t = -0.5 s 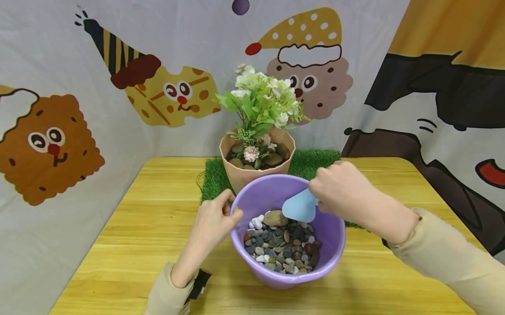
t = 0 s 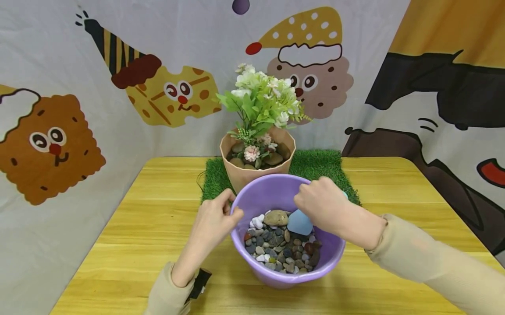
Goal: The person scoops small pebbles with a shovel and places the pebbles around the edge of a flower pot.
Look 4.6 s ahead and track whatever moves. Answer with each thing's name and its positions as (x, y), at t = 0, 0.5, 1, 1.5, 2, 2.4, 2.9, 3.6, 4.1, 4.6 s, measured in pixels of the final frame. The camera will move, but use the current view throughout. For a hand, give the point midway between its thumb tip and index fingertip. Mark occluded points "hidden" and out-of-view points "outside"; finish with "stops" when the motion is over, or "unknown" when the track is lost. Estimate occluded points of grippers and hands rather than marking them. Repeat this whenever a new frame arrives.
light blue shovel: (301, 221) (302, 220) (292, 217) (284, 218) (279, 214) (288, 206) (298, 182) (295, 158) (296, 155) (297, 172)
large tan pebble: (275, 218) (275, 218) (268, 212) (269, 213) (260, 208) (269, 199) (277, 175) (275, 155) (262, 162) (262, 162)
right hand: (315, 205) (319, 214) (314, 216) (306, 217) (302, 213) (314, 204) (323, 181) (317, 156) (321, 154) (326, 173)

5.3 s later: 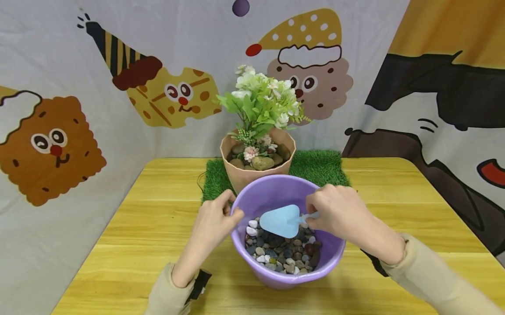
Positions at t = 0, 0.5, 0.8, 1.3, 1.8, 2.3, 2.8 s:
light blue shovel: (286, 220) (282, 239) (281, 247) stops
left hand: (238, 212) (239, 212) (239, 211) (226, 166) (227, 162) (225, 159) (218, 158)
right hand: (313, 219) (307, 235) (300, 233) (304, 153) (295, 152) (296, 150) (290, 147)

